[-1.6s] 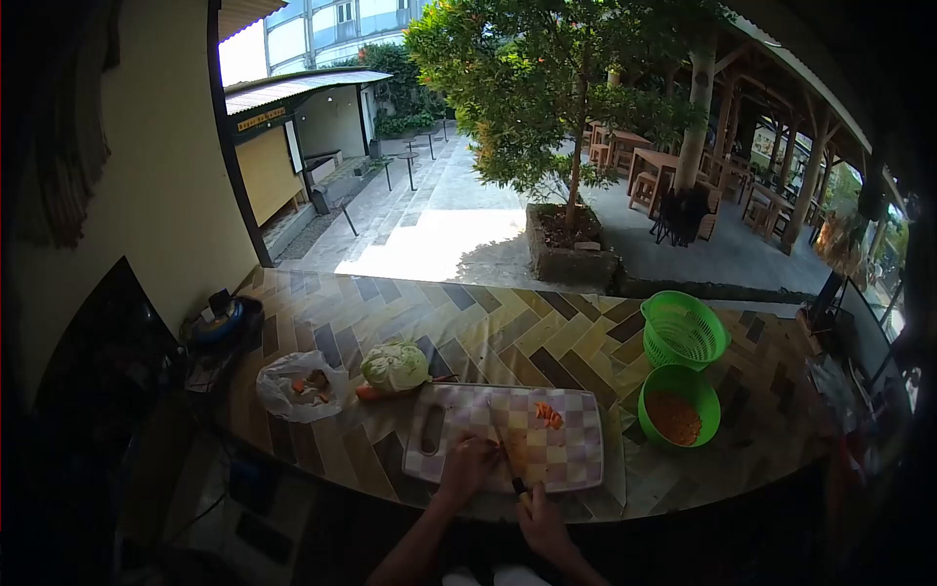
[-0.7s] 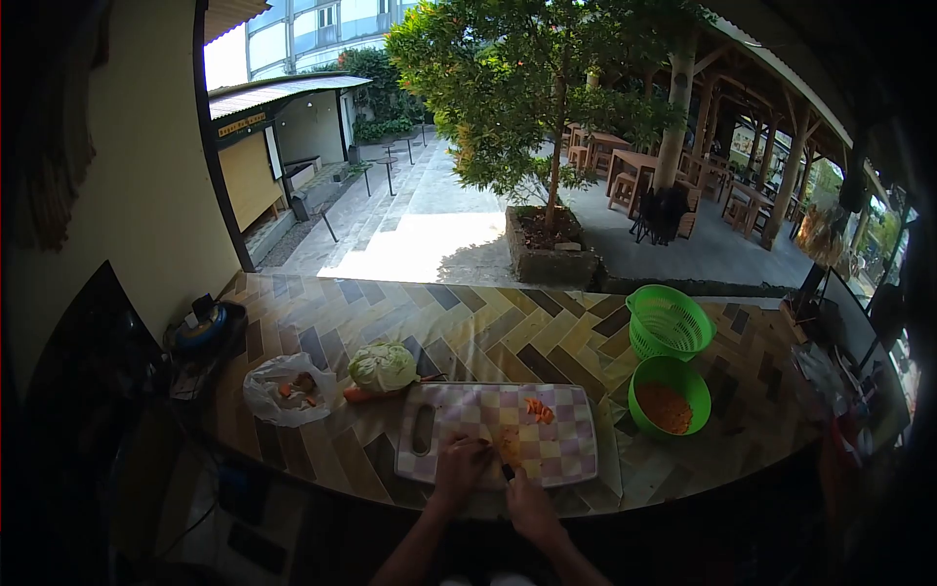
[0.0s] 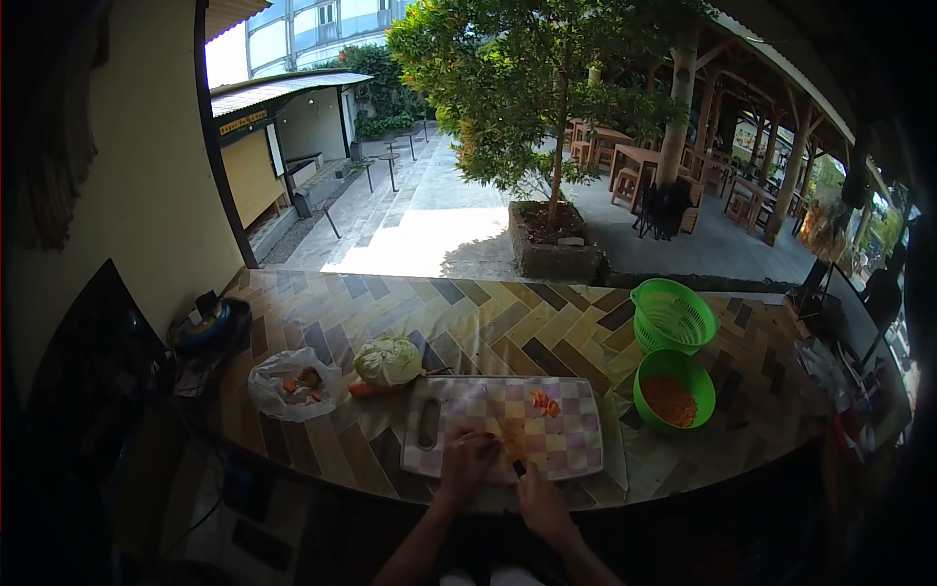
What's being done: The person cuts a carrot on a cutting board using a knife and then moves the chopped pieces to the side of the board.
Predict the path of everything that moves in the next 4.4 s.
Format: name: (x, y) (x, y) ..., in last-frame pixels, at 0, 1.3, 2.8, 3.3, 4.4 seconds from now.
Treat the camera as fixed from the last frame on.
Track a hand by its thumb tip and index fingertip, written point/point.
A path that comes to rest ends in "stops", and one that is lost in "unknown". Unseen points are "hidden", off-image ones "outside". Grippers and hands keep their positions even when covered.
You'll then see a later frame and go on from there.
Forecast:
left hand: (497, 446)/(494, 441) (498, 449)/(494, 442) (500, 442)/(497, 438) (501, 438)/(497, 432) (487, 430)/(484, 422)

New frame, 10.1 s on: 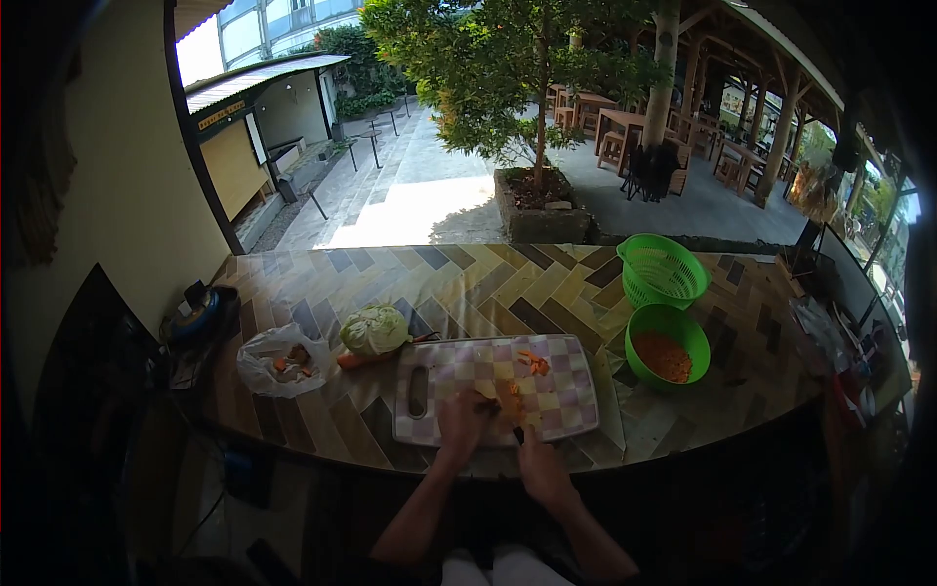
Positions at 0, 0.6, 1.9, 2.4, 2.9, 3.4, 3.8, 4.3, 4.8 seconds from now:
kitchen knife with black handle: (511, 419) (508, 421) (514, 437) (539, 441) (576, 407) (567, 413) (560, 416) (565, 422) (553, 426)
bunch of carrot strips: (493, 406) (491, 406) (503, 398) (497, 384) (504, 395) (490, 396) (488, 401) (500, 402) (485, 408)
left hand: (495, 405)/(489, 400) (494, 406)/(488, 399) (500, 410)/(498, 406) (499, 387)/(500, 382) (497, 403)/(506, 399) (487, 404)/(491, 395) (487, 407)/(487, 407) (503, 412)/(508, 406) (476, 409)/(477, 402)
right hand: (520, 448)/(527, 438) (517, 447)/(524, 438) (532, 470)/(538, 445) (556, 456)/(567, 443) (579, 449)/(588, 441) (571, 452)/(581, 445) (567, 454)/(575, 446) (570, 462)/(580, 452) (560, 466)/(573, 455)

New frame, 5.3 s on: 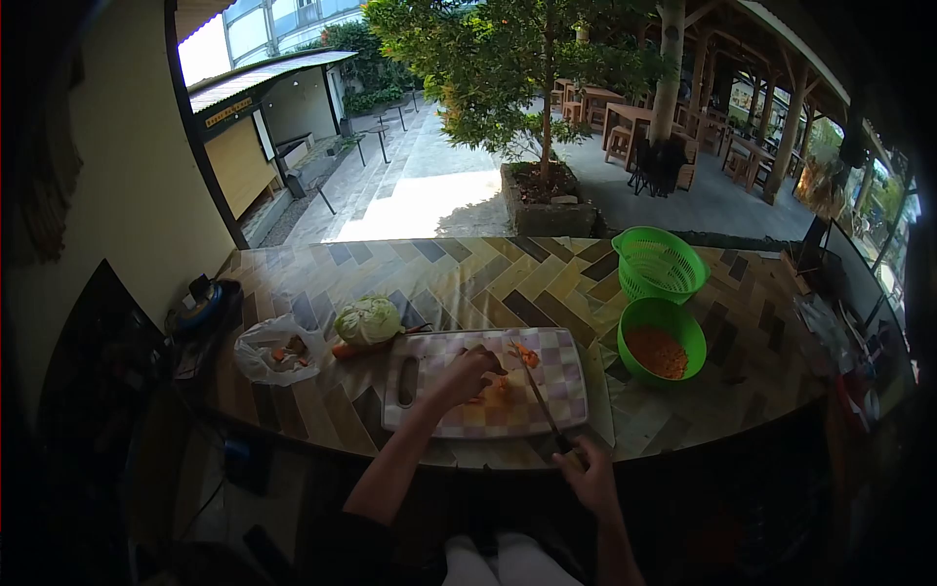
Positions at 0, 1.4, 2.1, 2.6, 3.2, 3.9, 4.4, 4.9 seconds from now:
kitchen knife with black handle: (549, 418) (517, 425) (503, 427) (498, 422) (485, 414) stops
left hand: (492, 383)/(502, 373) (461, 392)/(464, 387) (473, 400)/(473, 391) (461, 403)/(468, 398) stops
right hand: (554, 458)/(566, 449) (529, 461)/(541, 451) (516, 459)/(527, 456) (512, 456)/(522, 457) (496, 446)/(508, 442) stops

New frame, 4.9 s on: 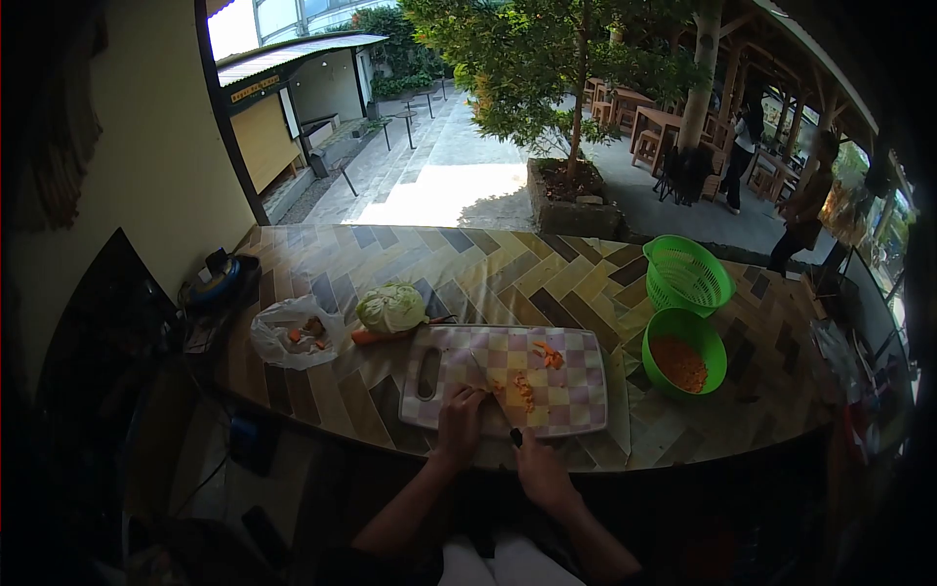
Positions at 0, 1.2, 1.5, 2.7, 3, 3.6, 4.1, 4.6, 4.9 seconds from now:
kitchen knife with black handle: (507, 419) (510, 424) (510, 416) (537, 415) (538, 414) (576, 396) (568, 405) (575, 411) (551, 421)
bunch of carrot strips: (488, 393) (482, 394) (481, 392) (501, 391) (510, 391) (512, 386) (516, 387) (517, 385) (502, 389)
left hand: (479, 405)/(486, 392) (477, 398)/(480, 389) (478, 404)/(484, 394) (505, 390)/(501, 382) (523, 397)/(518, 387) (514, 387)/(517, 383) (514, 391)/(513, 386) (517, 384)/(511, 373) (492, 392)/(495, 386)
right hand: (515, 447)/(526, 443) (522, 456)/(532, 445) (520, 445)/(529, 437) (540, 447)/(542, 446) (544, 447)/(543, 450) (581, 428)/(578, 436) (573, 439)/(571, 448) (577, 443)/(576, 452) (560, 455)/(562, 461)

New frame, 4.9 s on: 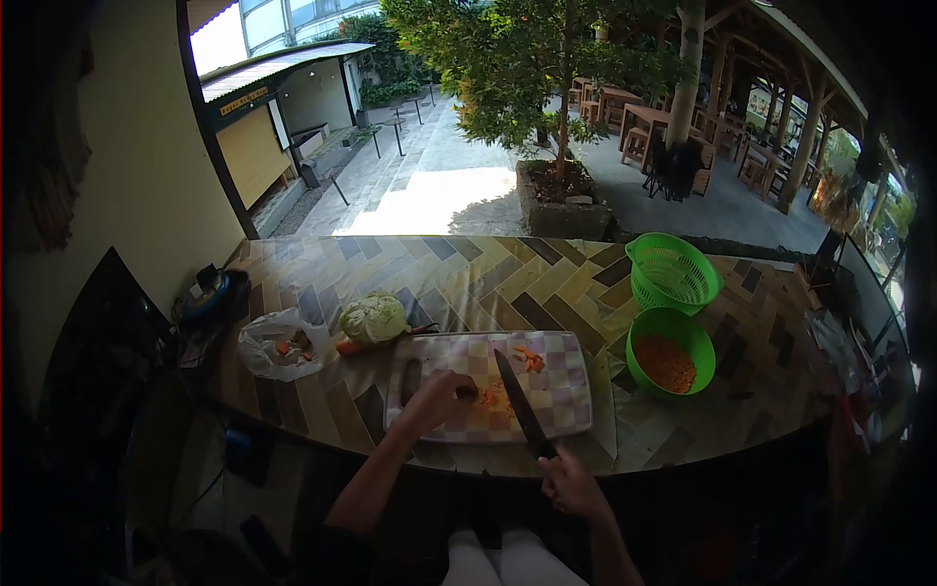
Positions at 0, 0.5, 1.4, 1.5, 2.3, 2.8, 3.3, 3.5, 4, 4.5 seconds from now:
kitchen knife with black handle: (531, 426) (505, 429) (497, 431) (499, 430) (501, 430) (498, 426) (497, 432) (496, 430) (491, 425) (494, 422)
bunch of carrot strips: (482, 396) (464, 403) stops
left hand: (472, 399)/(475, 393) (460, 407)/(462, 395) (467, 406)/(468, 399) (470, 405)/(468, 399) (460, 406)/(463, 395) (464, 406)/(466, 392) (466, 406)/(466, 398) (462, 408)/(465, 399) (459, 411)/(461, 399) (465, 409)/(461, 405)
right hand: (541, 460)/(544, 467) (516, 461)/(526, 459) (508, 462)/(519, 460) (510, 462)/(521, 460) (513, 463)/(524, 460) (511, 458)/(520, 449) (508, 462)/(519, 459) (508, 461)/(519, 455) (503, 454)/(512, 448) (505, 450)/(511, 436)

